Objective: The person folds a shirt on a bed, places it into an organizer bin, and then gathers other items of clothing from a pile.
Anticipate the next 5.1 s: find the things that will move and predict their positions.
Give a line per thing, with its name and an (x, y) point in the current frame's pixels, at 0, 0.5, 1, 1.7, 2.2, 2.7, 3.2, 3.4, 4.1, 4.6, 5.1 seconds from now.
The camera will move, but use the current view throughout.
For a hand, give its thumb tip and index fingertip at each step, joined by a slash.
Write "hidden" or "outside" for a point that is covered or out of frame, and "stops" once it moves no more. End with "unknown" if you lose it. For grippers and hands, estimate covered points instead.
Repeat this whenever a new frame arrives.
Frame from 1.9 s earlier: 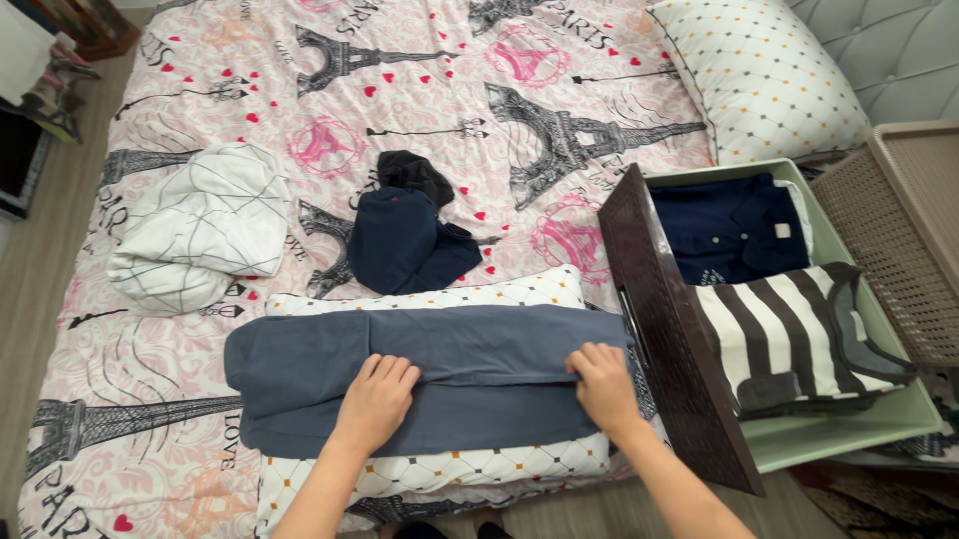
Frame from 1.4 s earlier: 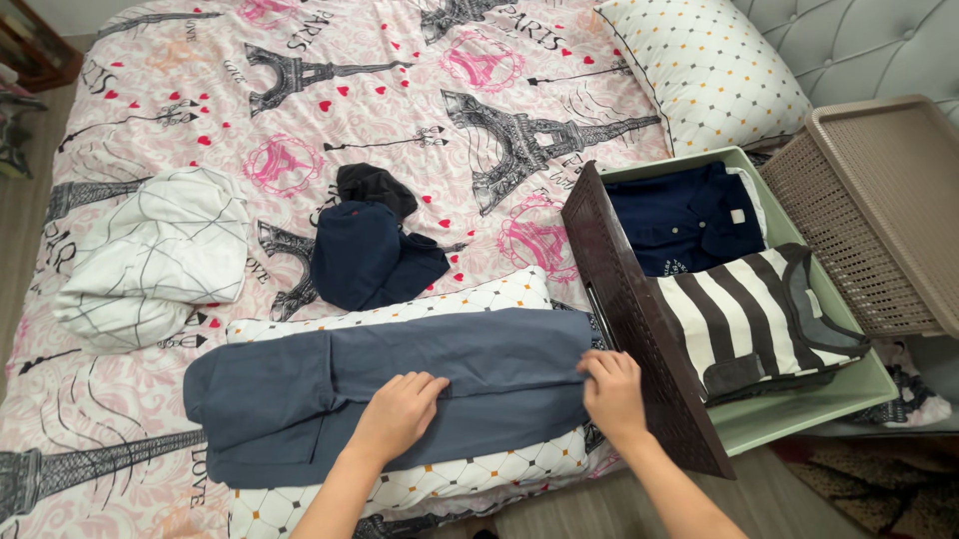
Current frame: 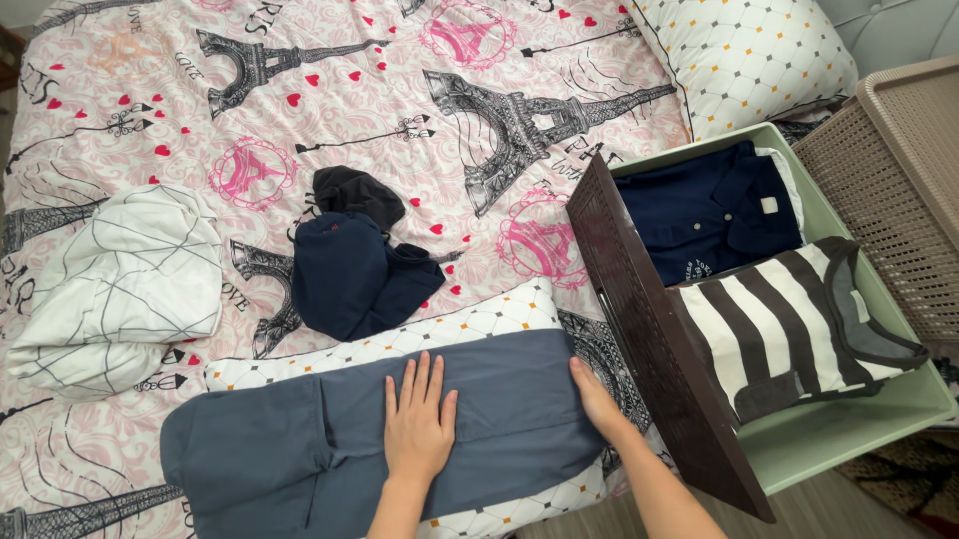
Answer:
gray-blue button-up shirt: (382, 437) (390, 444) (402, 447) (467, 430) (515, 433) (509, 446) (456, 465) (429, 477) (384, 456) (354, 471) (336, 480)
left hand: (453, 395)/(436, 359) (450, 400)/(433, 363) (443, 405)/(422, 367) (512, 399)/(484, 361) (581, 406)/(551, 365) (467, 414)/(441, 373) (462, 426)/(432, 377) (402, 431)/(371, 386) (233, 425)/(288, 414) (273, 484)/(228, 408) (215, 520)/(216, 425)
right hand: (575, 362)/(574, 358) (587, 375)/(576, 382) (595, 394)/(592, 373) (703, 363)/(687, 326) (786, 377)/(768, 340) (781, 404)/(761, 358) (623, 471)/(623, 405) (531, 477)/(534, 412) (268, 468)/(301, 415) (390, 440)/(400, 409) (495, 456)/(500, 428)

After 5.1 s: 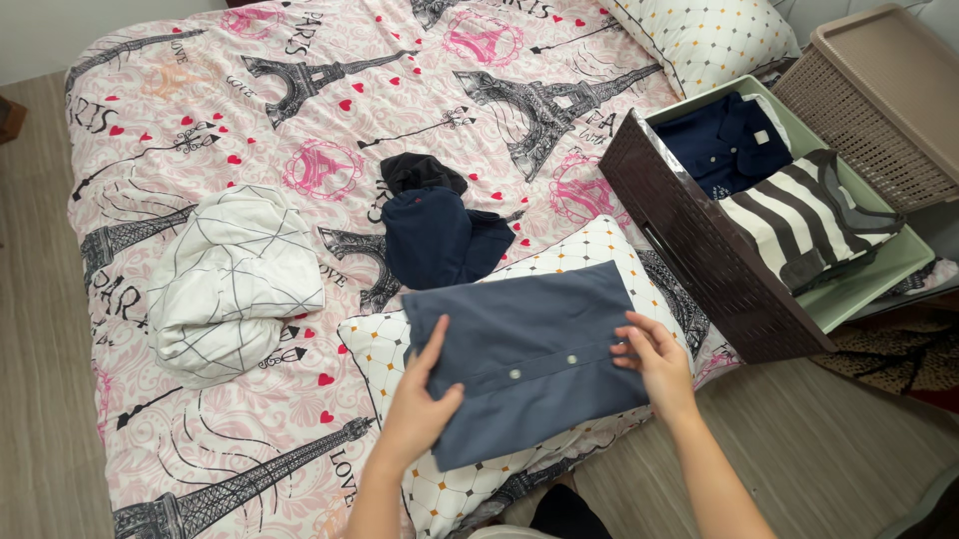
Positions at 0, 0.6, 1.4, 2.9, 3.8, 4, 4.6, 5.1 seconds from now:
gray-blue button-up shirt: (524, 362) (512, 362) (519, 343) (533, 340) (533, 347) (534, 352) (538, 329) (546, 336)
left hand: (458, 390)/(444, 317) (409, 375)/(390, 345) (421, 351)/(409, 345) (501, 335)/(471, 312) (493, 354)/(466, 325) (481, 363)/(448, 341) (461, 409)/(432, 400) (470, 403)/(439, 384)
right hand: (635, 331)/(628, 316) (624, 356)/(626, 328) (616, 286)/(606, 261) (534, 317)/(527, 280) (605, 279)/(595, 257) (626, 288)/(614, 276) (630, 275)/(626, 252) (544, 372)/(539, 330)

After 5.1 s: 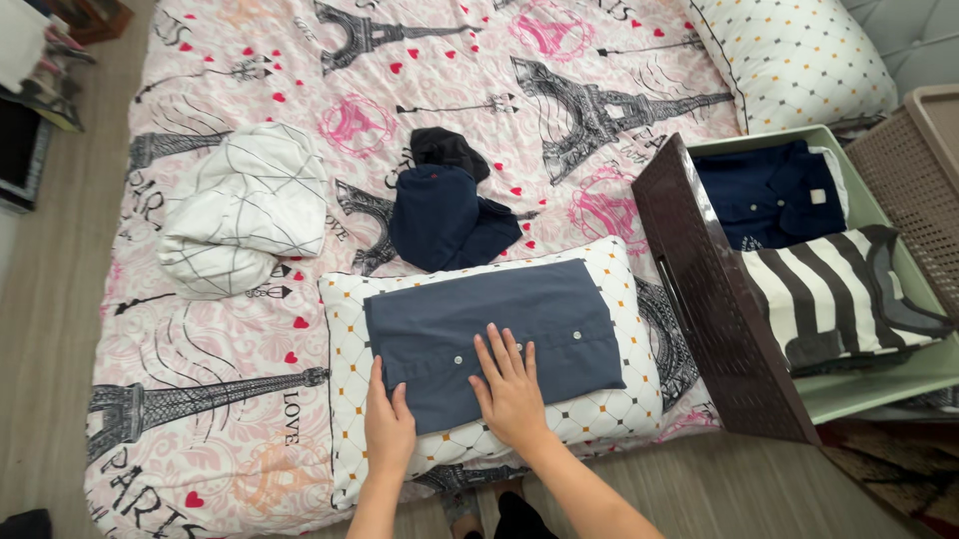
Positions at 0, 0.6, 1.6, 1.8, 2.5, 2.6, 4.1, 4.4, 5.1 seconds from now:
gray-blue button-up shirt: (491, 344) (479, 343) (489, 343) (478, 346) (424, 382) (426, 378) (489, 376) (490, 364) (482, 360)
left hand: (399, 386)/(376, 359) (395, 386)/(375, 360) (380, 356)/(362, 324) (426, 346)/(413, 314) (461, 365)/(464, 339) (441, 353)/(457, 339) (329, 354)/(371, 349) (359, 356)/(376, 360) (370, 366)/(374, 385)
right hand: (476, 379)/(482, 336) (559, 361)/(583, 324) (593, 325)/(579, 298) (560, 337)/(555, 286) (445, 445)/(448, 337) (455, 431)/(446, 338) (614, 373)/(600, 342) (601, 345)/(595, 327) (573, 385)/(603, 351)

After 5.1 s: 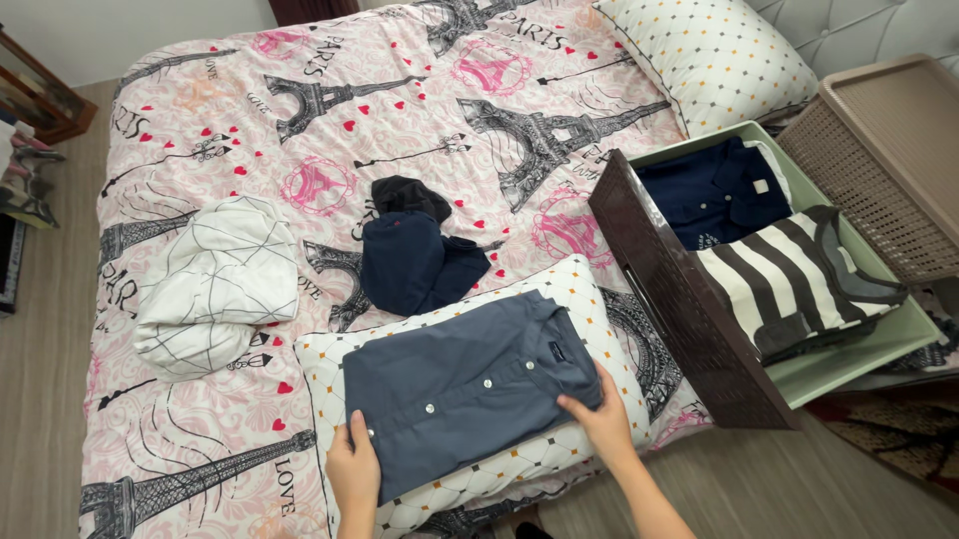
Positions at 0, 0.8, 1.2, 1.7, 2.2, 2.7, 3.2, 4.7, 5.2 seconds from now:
gray-blue button-up shirt: (468, 389) (472, 391) (481, 383) (483, 382) (482, 391) (483, 396) (468, 389) (779, 410) (854, 416)
left hand: (357, 415)/(365, 433) (330, 390)/(340, 392) (365, 346)/(365, 341) (371, 345)/(364, 351) (335, 384)/(343, 381) (368, 417)/(383, 408) (360, 402)/(366, 382) (678, 355)/(679, 336) (768, 358)/(763, 337)
right hand: (560, 399)/(584, 360) (598, 323)/(588, 322) (544, 283)/(548, 287) (543, 282)/(549, 285) (580, 288)/(570, 292) (572, 324)/(560, 337) (564, 349)/(558, 344) outside/(925, 431) outside

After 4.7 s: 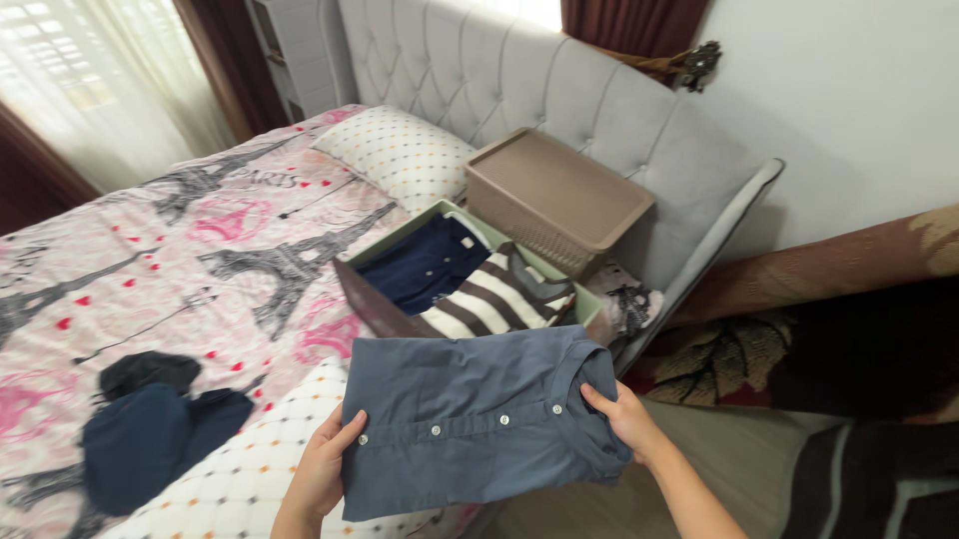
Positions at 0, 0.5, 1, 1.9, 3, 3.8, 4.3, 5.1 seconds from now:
gray-blue button-up shirt: (479, 419) (541, 394) (507, 349) (416, 311) (410, 250) (400, 256) (393, 236) (402, 257)
left hand: (362, 416)/(373, 397) (438, 383)/(444, 366) (409, 334)/(418, 322) (312, 313)/(321, 303) (349, 263)/(343, 258) (349, 273)/(324, 261) (377, 241)/(352, 234) (381, 272)/(353, 263)
right hand: (585, 385)/(573, 383) (644, 366)/(631, 365) (600, 321)/(589, 322) (497, 273)/(489, 277) (447, 211)/(444, 214) (439, 226)/(438, 218) (413, 219)/(405, 200) (414, 239)/(410, 216)

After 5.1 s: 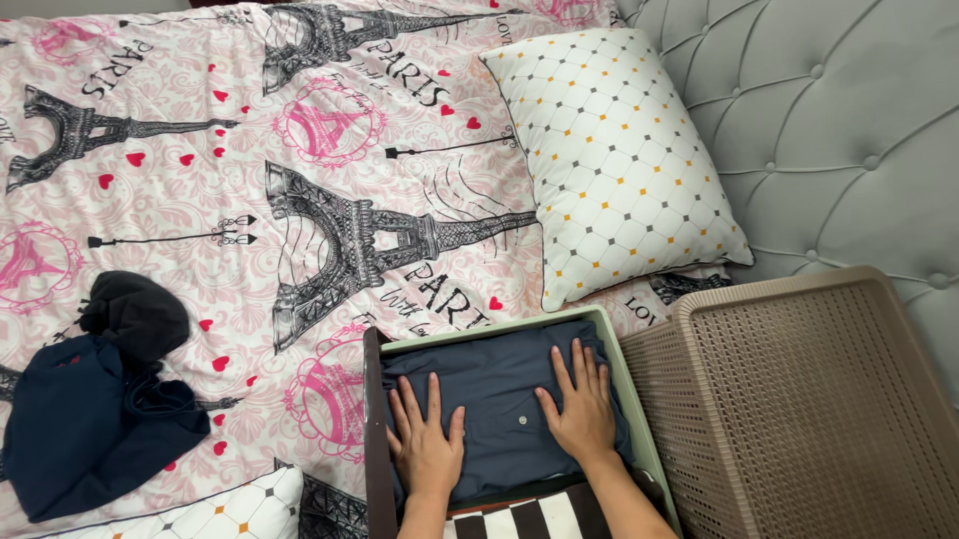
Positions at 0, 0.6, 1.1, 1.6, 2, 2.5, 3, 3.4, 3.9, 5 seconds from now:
left hand: (460, 411)/(430, 375) (451, 417)/(420, 382) (451, 473)/(428, 425) outside/(333, 521) outside outside outside outside outside unknown
right hand: (539, 389)/(557, 347) (530, 392)/(549, 352) (515, 435)/(527, 398) (460, 533)/(474, 481) outside outside outside outside outside outside

